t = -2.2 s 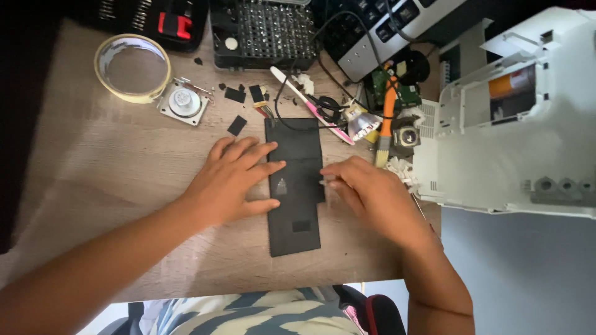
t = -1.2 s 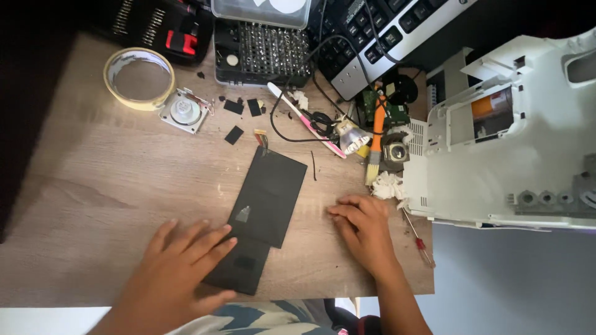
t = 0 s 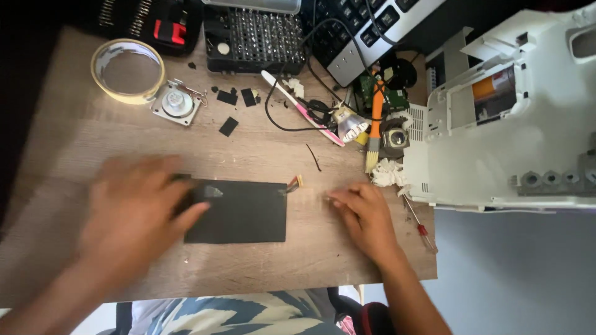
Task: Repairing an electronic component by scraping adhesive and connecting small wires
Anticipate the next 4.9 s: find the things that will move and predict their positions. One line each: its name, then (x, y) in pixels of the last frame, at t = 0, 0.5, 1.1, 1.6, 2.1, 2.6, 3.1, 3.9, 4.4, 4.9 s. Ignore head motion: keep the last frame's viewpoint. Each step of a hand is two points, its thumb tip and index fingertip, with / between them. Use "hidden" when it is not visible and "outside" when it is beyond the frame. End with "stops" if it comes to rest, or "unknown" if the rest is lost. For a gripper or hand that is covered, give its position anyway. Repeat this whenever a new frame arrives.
flat black battery pack with wire connector: (210, 211) (202, 216) (197, 202) (197, 192) (194, 198) (191, 210) stops
small metal scraper blade: (332, 200) (328, 168) (300, 189) (297, 180) (296, 180) (297, 177) (298, 179) (294, 184) stops
left hand: (213, 210)/(196, 187) (299, 190)/(300, 184) (285, 188)/(309, 154) (283, 180)/(309, 159) (281, 184)/(305, 162) (281, 194)/(284, 181) (283, 192)/(274, 189) (284, 187)/(276, 188) stops
right hand: (338, 201)/(330, 190) (330, 172)/(322, 158) (304, 189)/(301, 183) (302, 183)/(299, 178) (302, 181)/(300, 177) (302, 179)/(297, 175) (301, 181)/(295, 175) (298, 187)/(294, 181) stops

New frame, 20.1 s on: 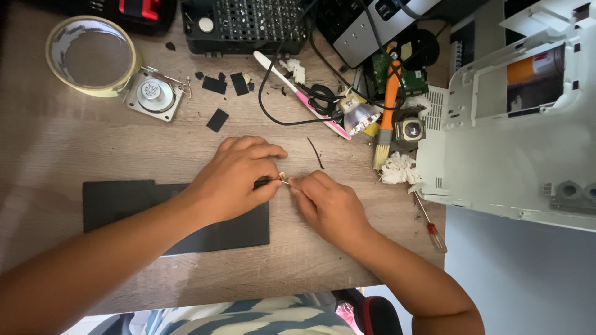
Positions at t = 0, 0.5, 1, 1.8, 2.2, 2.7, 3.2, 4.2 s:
small metal scraper blade: (287, 182) (287, 182) (286, 181) (286, 181) (287, 180) (301, 180) (290, 186) (292, 185)
left hand: (279, 184)/(270, 184) (281, 183)/(272, 181) (281, 185)/(274, 183) (280, 184)/(274, 185) (282, 183)/(275, 183) (280, 185)/(278, 181) (283, 188)/(278, 180) (272, 178)/(286, 171)
right hand: (293, 190)/(297, 193) (290, 188)/(295, 193) (292, 189)/(297, 195) (292, 187)/(293, 190) (293, 187)/(295, 188) (302, 183)/(300, 178) (299, 192)/(294, 186) (299, 190)/(293, 183)

